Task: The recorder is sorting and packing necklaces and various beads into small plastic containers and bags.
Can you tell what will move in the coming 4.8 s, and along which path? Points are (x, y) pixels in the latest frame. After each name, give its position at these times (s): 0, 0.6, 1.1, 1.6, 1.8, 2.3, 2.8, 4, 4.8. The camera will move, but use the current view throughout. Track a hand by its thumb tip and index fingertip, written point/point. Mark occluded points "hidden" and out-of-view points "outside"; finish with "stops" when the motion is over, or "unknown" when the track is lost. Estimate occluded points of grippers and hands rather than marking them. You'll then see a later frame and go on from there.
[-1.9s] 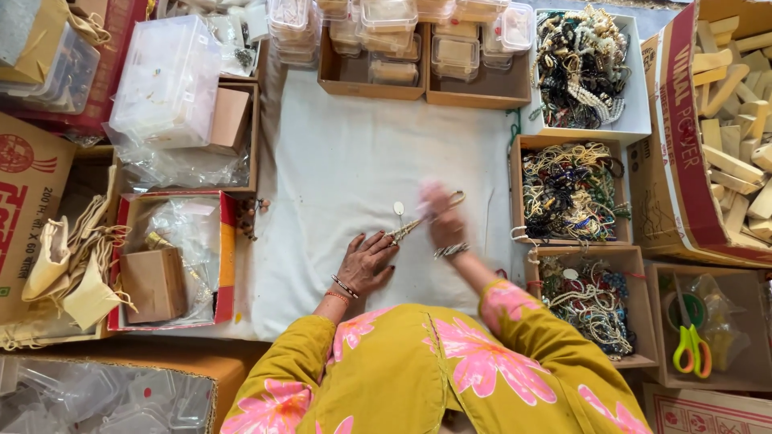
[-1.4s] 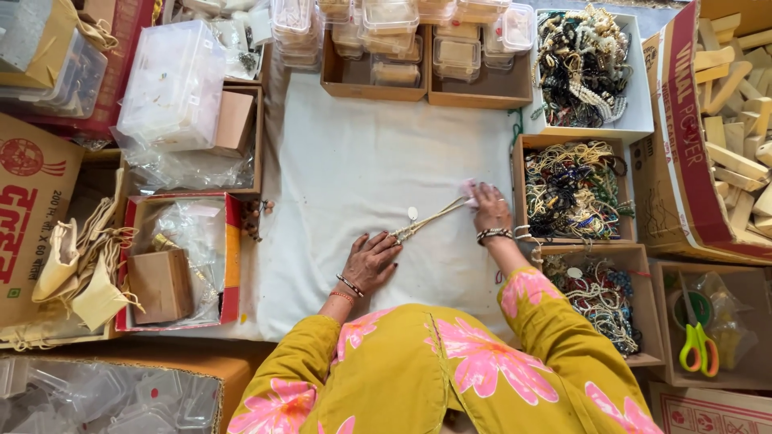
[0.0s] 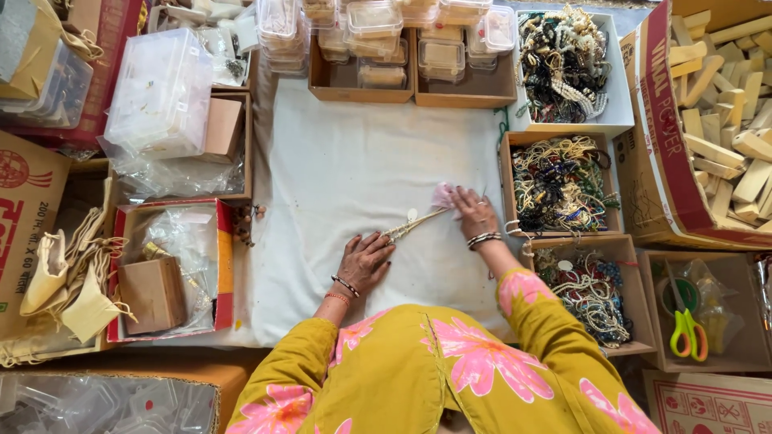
cream bead necklace with round tag: (415, 224) (419, 224) (448, 209) (420, 223) (416, 227) (417, 249) (432, 222) (404, 227) (424, 223)
pink cloth: (446, 197) (425, 214) (411, 214) (469, 201) (466, 241) (473, 259) (473, 259) (463, 249) (452, 230)
left hand: (387, 265)/(392, 248) (388, 263)/(394, 247) (388, 262)/(394, 246) (385, 256)/(392, 246) (379, 249)/(385, 245) (408, 241)/(409, 217) (399, 249)/(405, 251) (414, 191)/(405, 199) (399, 275)/(402, 247)
right hand: (463, 214)/(449, 192) (431, 231)/(412, 213) (410, 243)/(392, 232) (476, 212)/(469, 199) (470, 254)/(465, 239) (416, 251)/(412, 242) (466, 209)/(462, 203) (444, 272)/(446, 240) (452, 235)/(442, 225)

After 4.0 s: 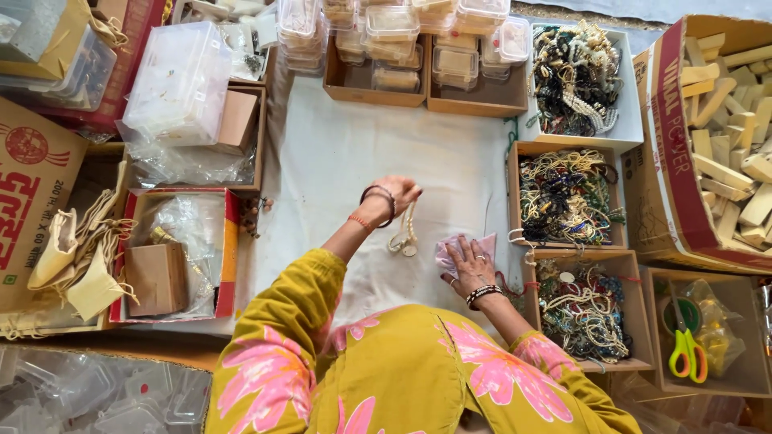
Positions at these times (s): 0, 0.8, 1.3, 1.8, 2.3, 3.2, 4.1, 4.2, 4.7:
cream bead necklace with round tag: (407, 229) (427, 227) (412, 240) (443, 218) (418, 235) (427, 227) (398, 224) (399, 210) (409, 231)
pink cloth: (464, 253) (454, 234) (434, 220) (404, 232) (437, 204) (451, 243) (408, 219) (378, 233) (436, 209)
left hand: (418, 193)/(409, 202) (399, 277)/(403, 249) (390, 270)/(398, 255) (389, 268)/(396, 256) (388, 265)/(398, 248) (384, 214)/(385, 213) (391, 294)/(399, 274) (391, 293)/(398, 274) (390, 274)/(397, 257)
right hand: (444, 277)/(447, 245) (453, 240)/(444, 230) (438, 232)/(428, 210) (407, 242)/(392, 226) (445, 215)/(441, 199) (462, 255)/(456, 240) (427, 230)/(415, 216) (401, 244)/(380, 233) (452, 226)/(432, 201)

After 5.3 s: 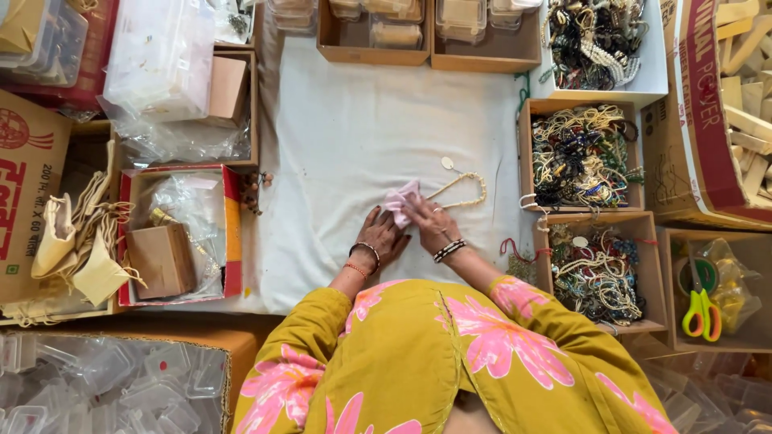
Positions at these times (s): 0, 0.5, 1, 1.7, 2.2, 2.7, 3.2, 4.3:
cream bead necklace with round tag: (454, 193) (435, 200) (432, 201) (435, 201) (436, 201) (437, 201) (437, 203) (455, 199)
pink cloth: (403, 203) (471, 172) (466, 181) (483, 187) (483, 187) (483, 187) (473, 177) (405, 206)
right hand: (428, 218)/(408, 199) (483, 190)/(472, 173) (489, 200)/(469, 177) (461, 412)/(421, 399) (485, 396)/(459, 373) (475, 391)/(429, 356) (478, 190)/(472, 175) (423, 228)/(406, 216)

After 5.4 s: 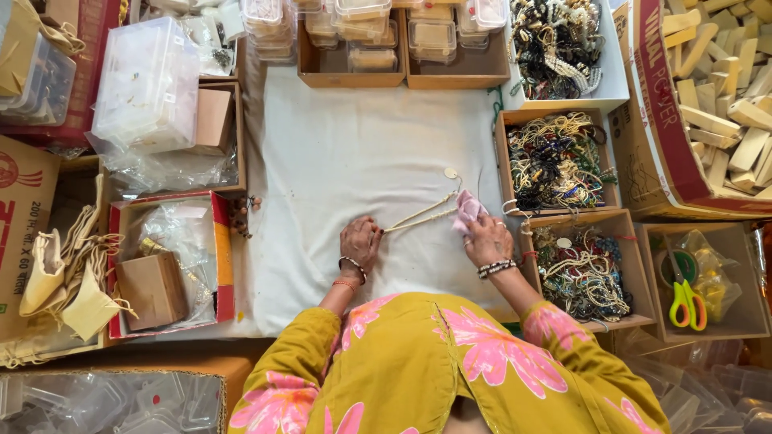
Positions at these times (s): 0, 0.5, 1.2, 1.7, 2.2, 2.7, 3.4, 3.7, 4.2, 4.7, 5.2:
cream bead necklace with round tag: (422, 215) (433, 235) (431, 220) (391, 231) (401, 231) (418, 239) (399, 223) (403, 224) (403, 231) (404, 236) (404, 237)
left hand: (382, 231)/(376, 229) (422, 219)/(422, 211) (381, 227)/(388, 232) (367, 207)/(379, 187) (367, 218)/(394, 208) (404, 246)/(413, 239) (393, 235)/(399, 197) (370, 223)/(392, 212) (378, 221)/(395, 219) (405, 234)/(412, 236) (410, 243)/(416, 246)
right hand: (471, 234)/(468, 220) (424, 226)/(423, 216) (486, 183)/(480, 191) (417, 275)/(408, 265) (426, 236)/(426, 236) (425, 229)/(423, 223) (413, 240)/(406, 219) (421, 236)/(414, 226) (425, 226)/(418, 224) (417, 239)/(415, 234) (415, 243)/(406, 240)

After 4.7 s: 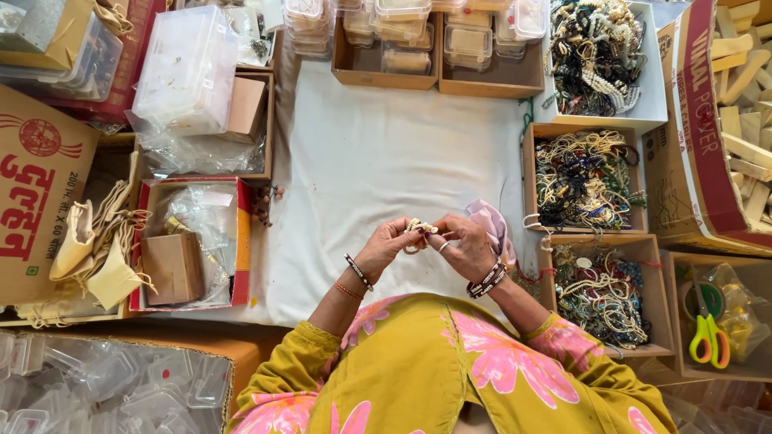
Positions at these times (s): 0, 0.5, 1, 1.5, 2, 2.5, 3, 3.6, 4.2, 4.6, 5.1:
cream bead necklace with round tag: (417, 233) (418, 234) (418, 223) (418, 234) (426, 233) (418, 240) (414, 232) (445, 234) (511, 244) (526, 281) (420, 216)
left hand: (419, 231)/(426, 234) (423, 240)/(429, 244) (419, 239)/(425, 237) (421, 244)/(423, 238) (416, 248)/(417, 248) (420, 252)/(419, 245) (413, 241)/(407, 232) (443, 244)/(441, 235) (471, 242)/(470, 237) (506, 277)/(503, 273) (375, 202)/(395, 186)
right hand: (430, 237)/(429, 232) (427, 241)/(419, 237) (439, 224)/(429, 214) (426, 242)/(420, 228) (455, 215)/(453, 200) (436, 248)/(420, 230) (427, 247)/(424, 236) (462, 238)/(458, 234) (565, 234)/(552, 230) (525, 257)/(515, 260) (465, 250)/(458, 247)

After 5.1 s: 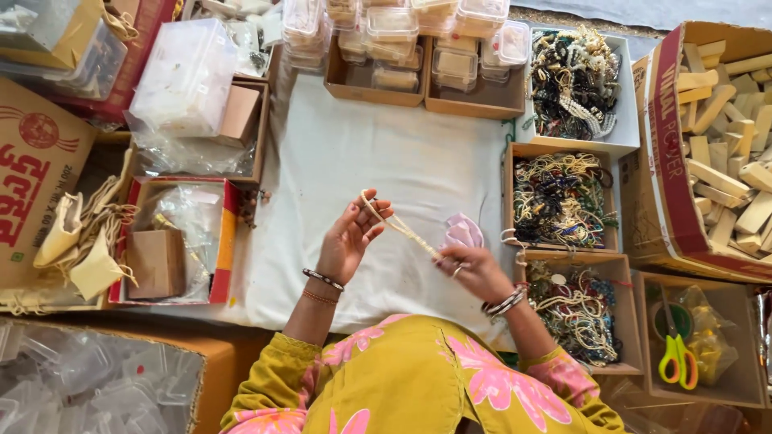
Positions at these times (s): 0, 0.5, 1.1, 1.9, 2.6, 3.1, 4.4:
cream bead necklace with round tag: (399, 225) (396, 234) (397, 232) (364, 192) (376, 223) (354, 211) (348, 210)
pink cloth: (463, 235) (463, 235) (463, 235) (463, 235) (463, 235) (479, 246) (450, 235)
left hand: (355, 210)/(376, 196) (378, 232)/(390, 240) (389, 235)/(401, 213) (368, 210)/(380, 192) (366, 223)/(381, 214) (353, 227)/(353, 223) (350, 224)/(351, 222)
right hand: (443, 260)/(437, 258) (412, 246)/(413, 249) (398, 258)/(397, 243) (395, 264)/(393, 262) (395, 251)/(391, 251) (483, 273)/(495, 271) (540, 261)/(546, 264)

